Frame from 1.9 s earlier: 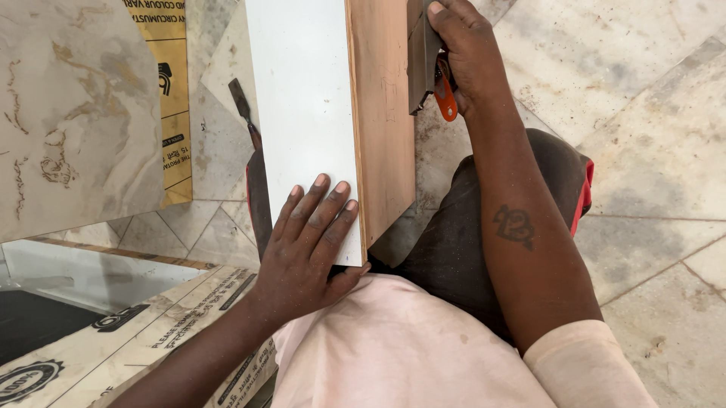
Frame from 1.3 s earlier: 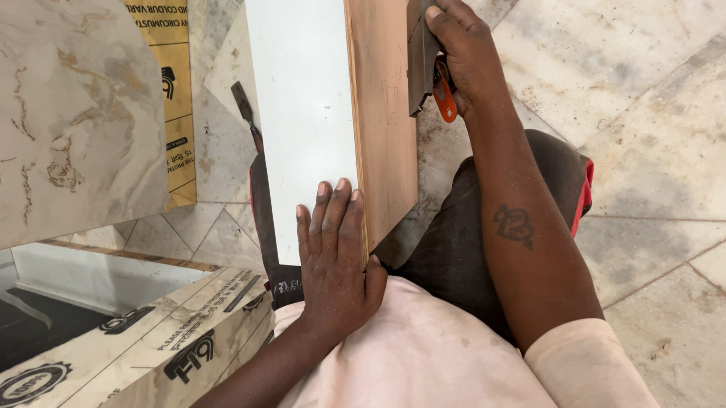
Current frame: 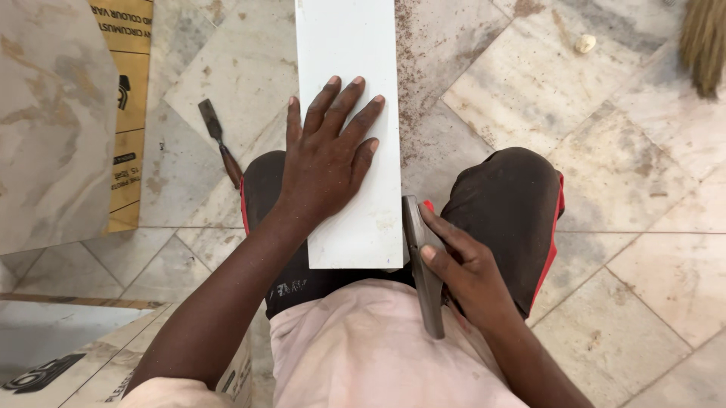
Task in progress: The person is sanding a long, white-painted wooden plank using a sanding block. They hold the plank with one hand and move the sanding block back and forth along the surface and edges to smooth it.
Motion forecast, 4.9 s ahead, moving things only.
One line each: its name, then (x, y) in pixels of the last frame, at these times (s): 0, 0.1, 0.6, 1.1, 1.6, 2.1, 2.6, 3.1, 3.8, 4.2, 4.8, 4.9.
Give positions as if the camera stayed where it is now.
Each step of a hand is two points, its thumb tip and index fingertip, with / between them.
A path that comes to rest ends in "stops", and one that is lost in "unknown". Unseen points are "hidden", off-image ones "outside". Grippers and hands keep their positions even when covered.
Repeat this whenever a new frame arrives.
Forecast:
long white-faced wooden plank: (351, 113) (349, 116) (347, 122) (348, 119) (353, 122) (356, 122) (357, 114) (349, 92) (339, 34) (325, 10) outside outside
grey hand plane (sanding tool) with red knob: (427, 263) (423, 267) (425, 276) (415, 198) (421, 216) (427, 198) (418, 157) (422, 171) (410, 197) (400, 37) (388, 95) (393, 109)
left hand: (374, 144)/(377, 103) (374, 139)/(377, 98) (374, 134)/(370, 92) (376, 134)/(372, 90) (378, 130)/(376, 86) (380, 125)/(377, 82) (381, 124)/(378, 79) (378, 124)/(377, 79) (353, 13)/outside (345, 30)/outside outside outside
right hand: (428, 250)/(426, 213) (426, 251)/(427, 214) (433, 257)/(432, 224) (415, 178)/(422, 146) (426, 198)/(430, 165) (430, 180)/(435, 146) (413, 133)/(421, 103) (422, 146)/(431, 117) (413, 173)/(420, 142) (400, 4)/outside (389, 64)/(396, 40) (394, 78)/(399, 52)

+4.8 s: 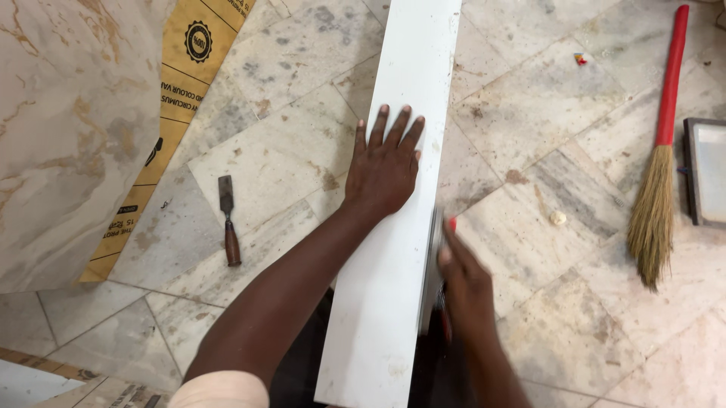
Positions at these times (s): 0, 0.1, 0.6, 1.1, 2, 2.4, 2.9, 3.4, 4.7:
long white-faced wooden plank: (399, 164) (403, 163) (407, 146) (409, 136) (414, 132) (415, 130) (418, 123) (421, 119) (420, 114)
grey hand plane (sanding tool) with red knob: (434, 270) (435, 282) (458, 120) (445, 243) (444, 278) (472, 72) (455, 210) (477, 66) (445, 229)
left hand: (419, 155)/(420, 118) (419, 148)/(417, 110) (421, 157)/(420, 116) (425, 155)/(422, 112) (429, 154)/(428, 111) (430, 152)/(429, 111) (431, 157)/(430, 112) (433, 157)/(433, 114) (434, 145)/(432, 103)
right hand: (445, 250)/(447, 226) (445, 260)/(447, 235) (468, 97)/(466, 83) (457, 228)/(459, 206) (456, 261)/(455, 239) (486, 47)/(481, 32) (466, 189)/(471, 170) (491, 35)/(491, 25) (452, 210)/(460, 187)

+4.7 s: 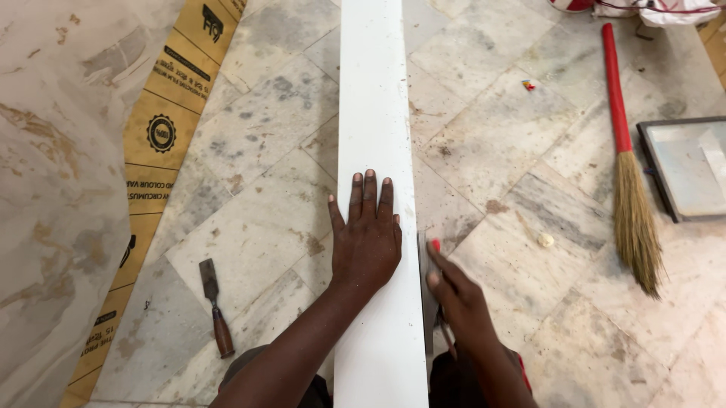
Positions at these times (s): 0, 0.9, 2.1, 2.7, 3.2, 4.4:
long white-faced wooden plank: (375, 193) (376, 239) (363, 407) (349, 305) (345, 238) (365, 167)
grey hand plane (sanding tool) with red knob: (429, 292) (438, 324) (432, 322) (431, 299) (428, 299) (450, 248)
left hand: (395, 217)/(384, 180) (409, 142)/(392, 107) outside (392, 328)/(379, 263) (382, 187)/(376, 151) (390, 189)/(369, 153)
right hand: (430, 274)/(432, 246) (447, 302)/(449, 278) (442, 306)/(439, 282) (443, 284)/(439, 264) (438, 282)/(435, 266) (463, 224)/(458, 212)

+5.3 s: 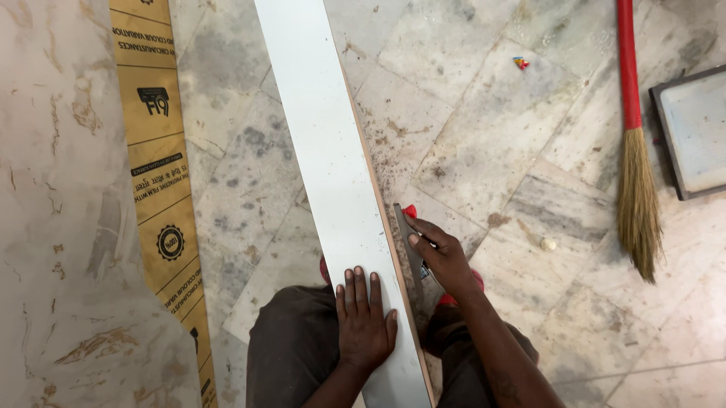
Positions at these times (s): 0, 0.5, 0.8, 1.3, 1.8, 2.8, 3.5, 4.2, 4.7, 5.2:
long white-faced wooden plank: (343, 198) (334, 163) (335, 133) (331, 131) (351, 155) (356, 152) (356, 149) (353, 143) (356, 152) (353, 140)
grey hand plane (sanding tool) with red knob: (411, 249) (392, 228) (396, 233) (358, 91) (397, 232) (365, 109) (368, 142) (390, 216) (379, 156) (364, 105)
left hand: (393, 308)/(370, 274) (343, 148)/(330, 117) (338, 91)/(324, 60) (334, 93)/(319, 62) (345, 96)/(333, 64) (353, 106)/(337, 74) (350, 110)/(337, 79) (349, 107)/(337, 76) (350, 111)/(338, 80) (349, 113)/(337, 82)
right hand: (412, 236)/(409, 217) (392, 213)/(387, 194) (396, 223)/(393, 203) (358, 79)/(355, 61) (395, 224)/(394, 200) (366, 95)/(365, 75) (368, 134)/(366, 118) (388, 210)/(384, 187) (377, 144)/(375, 122) (361, 91)/(361, 81)

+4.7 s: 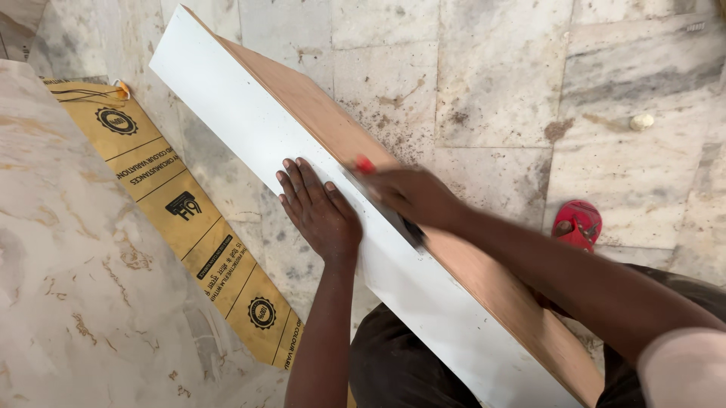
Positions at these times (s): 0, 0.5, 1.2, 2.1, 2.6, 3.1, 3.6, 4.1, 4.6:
long white-faced wooden plank: (361, 215) (350, 206) (340, 192) (334, 184) (344, 191) (345, 194) (355, 201) (353, 199) (368, 222)
grey hand plane (sanding tool) with red knob: (386, 206) (343, 161) (372, 188) (318, 126) (437, 248) (324, 128) (440, 252) (423, 164) (500, 222)
left hand: (326, 182)/(298, 161) (327, 184)/(299, 163) (321, 181)/(297, 159) (322, 180)/(299, 155) (326, 181)/(303, 153) (325, 180)/(303, 152) (319, 178)/(296, 155) (318, 185)/(292, 163) (350, 205)/(308, 185)
right hand: (375, 196)/(360, 174) (329, 151)/(326, 140) (366, 182)/(352, 158) (300, 115)/(285, 90) (429, 240)/(414, 212) (312, 119)/(299, 94) (435, 249)/(421, 222) (417, 153)/(403, 115) (499, 210)/(492, 178)

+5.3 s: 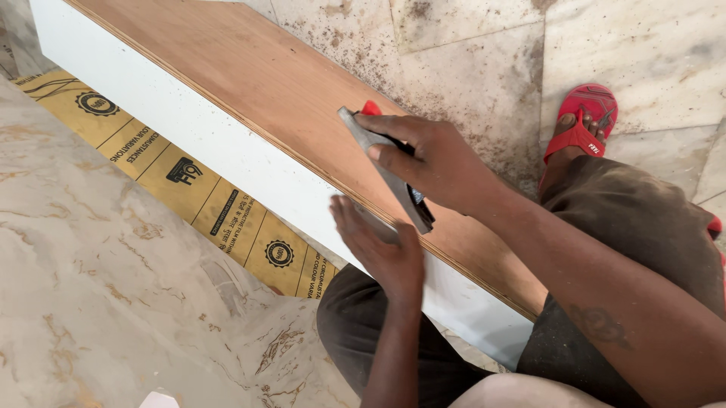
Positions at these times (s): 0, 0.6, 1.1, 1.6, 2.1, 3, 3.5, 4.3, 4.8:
long white-faced wooden plank: (295, 159) (298, 171) (307, 174) (251, 133) (203, 102) (202, 113) (185, 88) (183, 85) (183, 82)
grey hand plane (sanding tool) with red knob: (388, 170) (384, 169) (390, 165) (388, 155) (306, 81) (247, 91) (258, 106) (244, 93) (270, 117)
left hand: (396, 222)/(342, 200) (406, 238)/(356, 221) (320, 165)/(272, 135) (219, 92)/(136, 65) (210, 94)/(142, 67) (182, 88)/(141, 71) (76, 52)/(26, 33) (73, 48)/(30, 29) (74, 47)/(31, 27)
right hand: (375, 150)/(361, 113) (369, 148)/(363, 117) (375, 146)/(372, 118) (377, 133)/(375, 109) (288, 58)/(292, 40) (223, 80)/(209, 62) (249, 102)/(230, 80) (236, 91)/(210, 69) (259, 110)/(237, 88)

